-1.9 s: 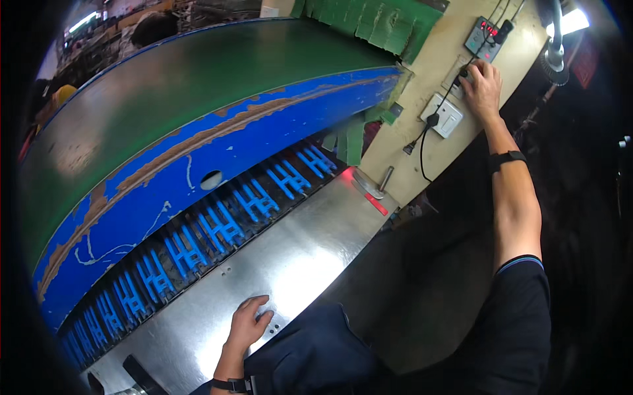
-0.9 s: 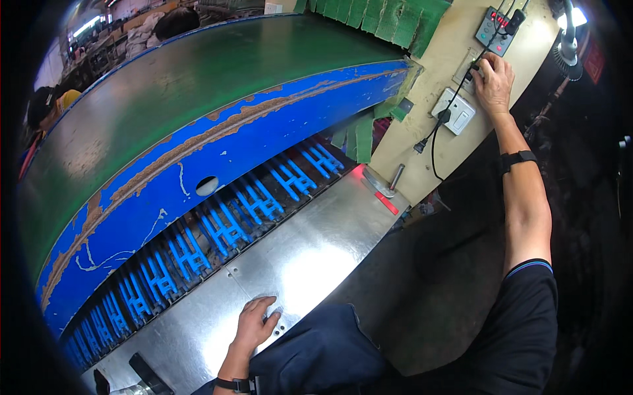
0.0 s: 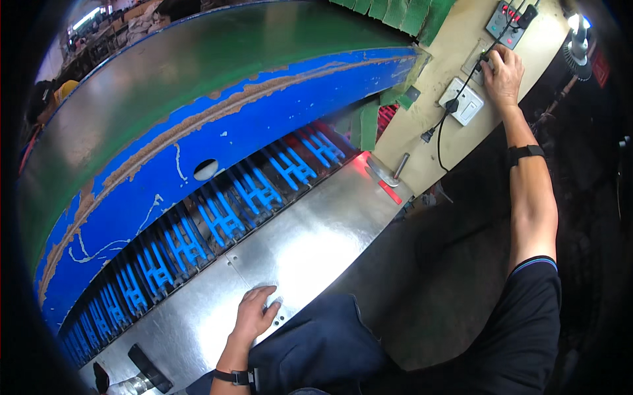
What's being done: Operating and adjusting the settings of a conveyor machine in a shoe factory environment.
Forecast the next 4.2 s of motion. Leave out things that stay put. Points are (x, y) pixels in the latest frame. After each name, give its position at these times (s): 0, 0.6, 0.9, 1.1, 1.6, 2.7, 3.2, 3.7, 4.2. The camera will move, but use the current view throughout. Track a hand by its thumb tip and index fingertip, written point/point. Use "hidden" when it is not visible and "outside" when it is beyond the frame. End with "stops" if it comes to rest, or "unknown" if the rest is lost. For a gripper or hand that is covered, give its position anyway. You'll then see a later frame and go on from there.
right hand: (484, 61)/(488, 54) (490, 54)/(494, 47) (493, 53)/(497, 45) (492, 56)/(496, 48) (491, 60)/(496, 50) (488, 59)/(494, 50) (479, 65)/(485, 59) stops

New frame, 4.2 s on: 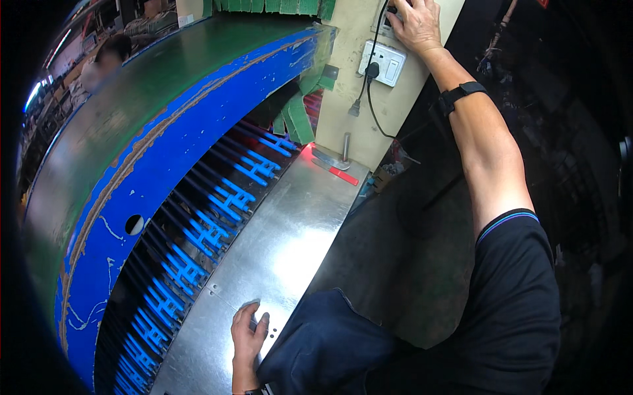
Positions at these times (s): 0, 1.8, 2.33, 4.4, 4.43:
small black control knob: (393, 10) (407, 14) (405, 18) stops
left hand: (266, 317)/(257, 306) (277, 314)/(268, 301) (276, 313)/(267, 302) (279, 306)/(270, 294) (279, 306)/(270, 294)
right hand: (394, 14)/(396, 5) (408, 19)/(411, 8) (404, 23)/(407, 15) stops

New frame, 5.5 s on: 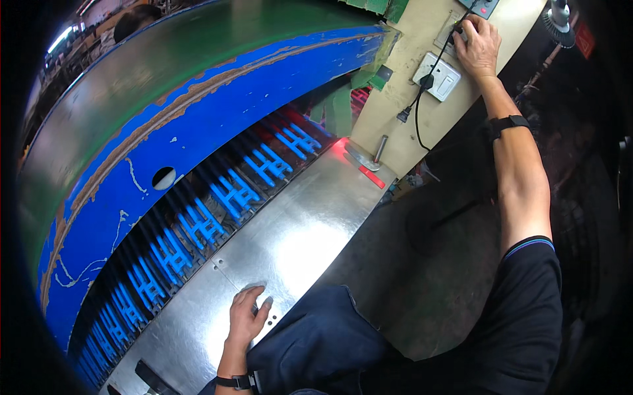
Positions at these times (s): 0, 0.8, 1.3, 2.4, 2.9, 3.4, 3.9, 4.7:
left hand: (271, 304)/(262, 290) (279, 299)/(269, 286) (281, 295)/(274, 283) (287, 293)/(280, 281) (289, 290)/(283, 277) (290, 288)/(283, 275) (291, 287)/(285, 273) (292, 282)/(286, 269)

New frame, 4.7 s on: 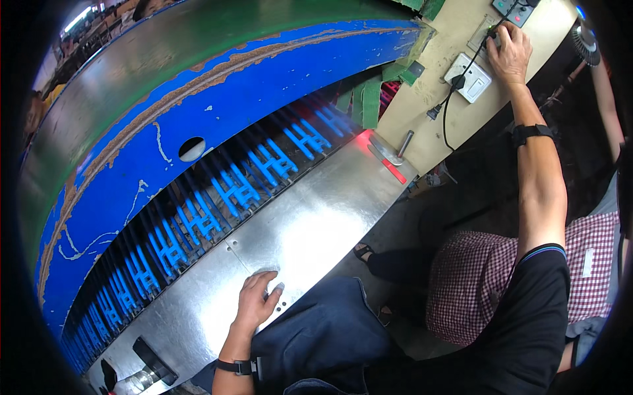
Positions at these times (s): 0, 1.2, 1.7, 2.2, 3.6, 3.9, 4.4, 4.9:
left hand: (281, 289)/(276, 275) (283, 284)/(278, 270) (285, 282)/(280, 269) (285, 281)/(281, 267) (289, 277)/(284, 262) (290, 275)/(285, 261) (292, 273)/(288, 259) (299, 270)/(294, 255)

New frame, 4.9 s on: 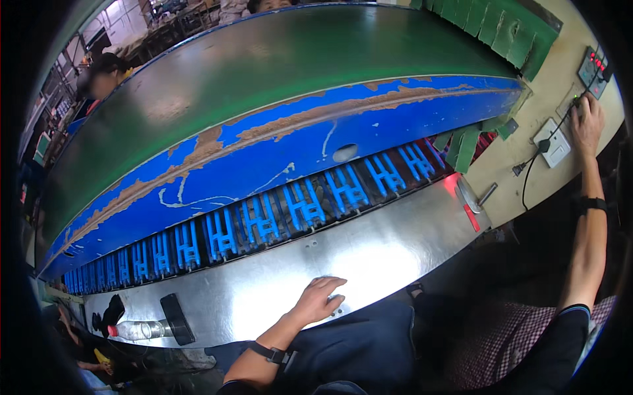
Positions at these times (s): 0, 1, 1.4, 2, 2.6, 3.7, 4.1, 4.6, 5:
left hand: (343, 297)/(343, 282) (345, 296)/(346, 280) (346, 295)/(347, 280) (347, 294)/(348, 279) (349, 293)/(350, 278) (353, 290)/(353, 276) (353, 290)/(353, 277) (355, 289)/(355, 275) (357, 289)/(357, 274)

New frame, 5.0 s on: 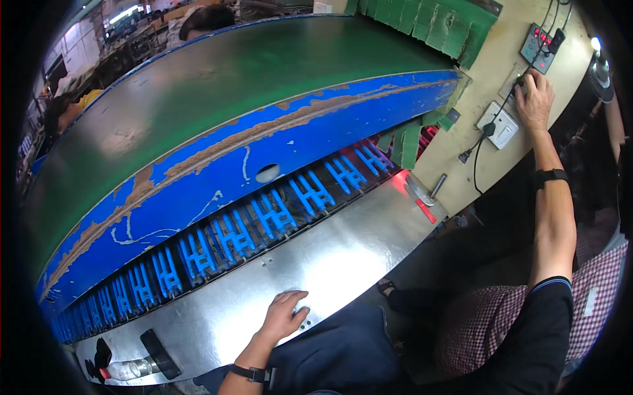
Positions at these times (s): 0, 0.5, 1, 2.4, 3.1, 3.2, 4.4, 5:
small black control knob: (520, 81) (520, 81) (519, 80) (533, 114) stops
right hand: (520, 84)/(525, 77) (521, 87)/(525, 77) (520, 87)/(524, 76) (353, 327)/(357, 308) (359, 325)/(362, 307) stops

